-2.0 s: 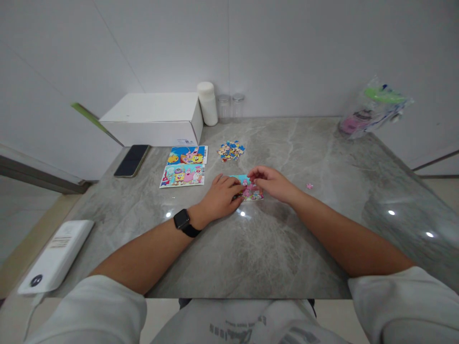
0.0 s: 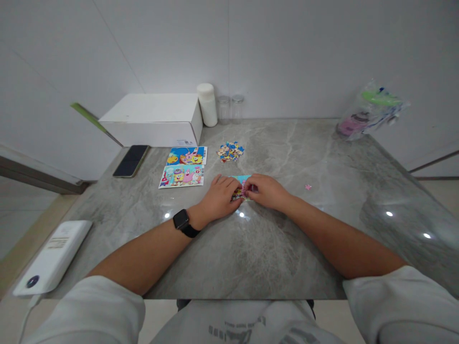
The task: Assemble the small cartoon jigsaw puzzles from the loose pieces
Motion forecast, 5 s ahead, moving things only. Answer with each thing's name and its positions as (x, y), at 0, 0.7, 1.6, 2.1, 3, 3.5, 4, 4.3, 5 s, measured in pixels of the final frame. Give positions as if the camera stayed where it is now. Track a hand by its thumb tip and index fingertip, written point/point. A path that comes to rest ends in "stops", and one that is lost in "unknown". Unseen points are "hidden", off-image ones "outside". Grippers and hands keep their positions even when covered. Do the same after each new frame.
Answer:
small pink puzzle piece: (308, 186) (308, 186) (308, 186) (308, 186) (306, 178) (303, 177) (272, 177) (258, 176) (253, 179)
right hand: (247, 192)/(246, 192) (249, 188)/(247, 188) (249, 191)/(246, 192) (248, 191)/(245, 191) (309, 187)/(306, 181) (303, 190)/(307, 185) (270, 178)/(272, 178) (256, 179)/(259, 178) (252, 182)/(252, 180)

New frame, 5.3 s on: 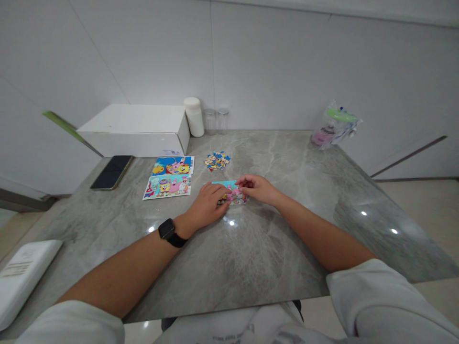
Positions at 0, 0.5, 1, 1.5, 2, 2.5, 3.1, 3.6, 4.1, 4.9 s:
turquoise cartoon jigsaw puzzle: (229, 192) (229, 192) (229, 192) (229, 192) (229, 192) (229, 192) (223, 193) (224, 193) (250, 190) (293, 179)
left hand: (229, 202)/(232, 195) (230, 205)/(234, 203) (231, 206)/(234, 206) (231, 208)/(235, 206) (231, 210)/(235, 207) (232, 209)/(237, 204) (204, 201)/(206, 185) (206, 206)/(210, 192) (233, 203)/(235, 189) (279, 188)/(280, 179)
right hand: (237, 192)/(236, 187) (236, 195)/(232, 192) (236, 194)/(231, 191) (237, 194)/(232, 192) (239, 190)/(236, 188) (239, 187)/(237, 187) (245, 202)/(238, 189) (245, 203)/(238, 189) (269, 201)/(262, 188) (310, 189)/(301, 178)

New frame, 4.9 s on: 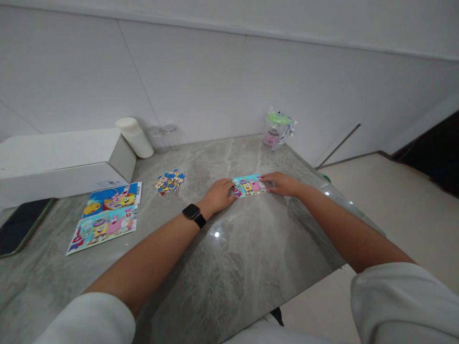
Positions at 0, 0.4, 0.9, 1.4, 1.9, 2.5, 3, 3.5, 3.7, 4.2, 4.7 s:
pile of loose puzzle pieces: (169, 182) (169, 182) (169, 182) (169, 182) (169, 182) (169, 182) (171, 181) (174, 182) (177, 184) (186, 195) (186, 193)
left hand: (237, 197)/(237, 187) (238, 191)/(237, 181) (237, 191)/(236, 179) (229, 200)/(230, 184) (193, 228)/(204, 219) (172, 210)/(168, 194) (183, 189)/(164, 172) (178, 184)/(173, 172) (181, 189)/(177, 175) (190, 203)/(186, 187) (189, 199)/(190, 184)
right hand: (267, 191)/(259, 182) (266, 185)/(257, 176) (266, 185)/(257, 175) (257, 181)/(249, 170) (202, 210)/(191, 208) (185, 193)/(181, 184) (175, 178)/(170, 171) (173, 181)/(169, 176) (177, 186)/(173, 178) (192, 196)/(188, 188) (191, 193)/(189, 183)

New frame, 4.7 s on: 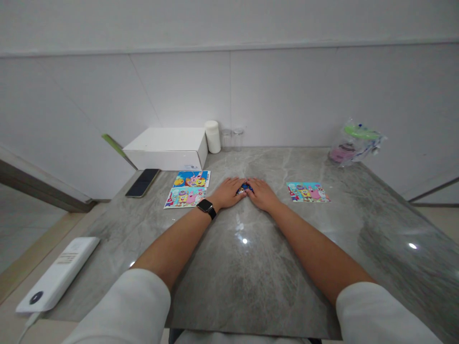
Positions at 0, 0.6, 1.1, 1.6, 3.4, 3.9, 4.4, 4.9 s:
blue cartoon picture card: (191, 179) (191, 179) (191, 179) (189, 179) (181, 210) (184, 204) (183, 201) (183, 200)
turquoise cartoon picture card: (185, 197) (185, 197) (187, 198) (186, 197) (187, 180) stops
left hand: (246, 195)/(247, 182) (194, 167)/(196, 165) (187, 210)/(188, 196) (185, 207)/(188, 198) unknown
right hand: (247, 190)/(245, 181) (256, 181)/(252, 176) (218, 189)/(215, 183) (201, 187)/(201, 184) (190, 207)/(193, 201) (194, 200)/(197, 194) (193, 197)/(195, 190) (192, 198)/(194, 191)

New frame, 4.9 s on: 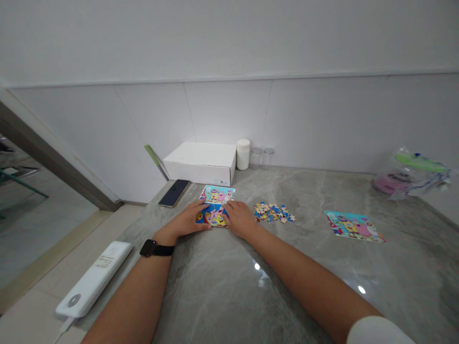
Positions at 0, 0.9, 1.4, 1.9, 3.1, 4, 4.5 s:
yellow and blue puzzle piece: hidden hidden hidden hidden (265, 225) (275, 232) (277, 230)
left hand: (210, 228)/(211, 207) (209, 227)/(210, 208) (218, 208)/(219, 203) (233, 224)/(236, 219) (267, 228)/(269, 227) (276, 231)/(272, 240) (279, 237)/(274, 236)
right hand: (222, 215)/(223, 207) (231, 205)/(230, 197) (300, 168)/(293, 166) (297, 221)/(291, 217) (295, 213)/(291, 217) (279, 231)/(279, 238) (282, 228)/(280, 235)

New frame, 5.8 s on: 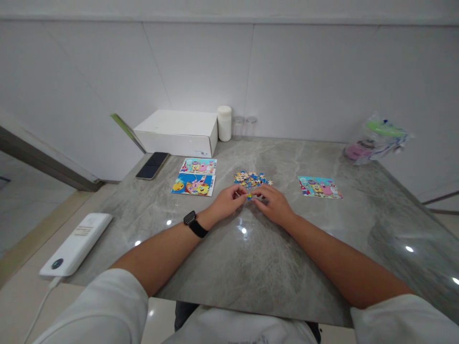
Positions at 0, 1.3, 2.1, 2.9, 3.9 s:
yellow and blue puzzle piece: (249, 195) (231, 206) stops
left hand: (248, 197)/(247, 195) (230, 210)/(231, 206) (231, 210)/(233, 208) (238, 189)/(246, 180) (252, 195)/(260, 187)
right hand: (253, 199)/(250, 197) (256, 195)/(252, 195) (262, 189)/(257, 184) (265, 189)/(264, 178) (263, 189)/(260, 188)

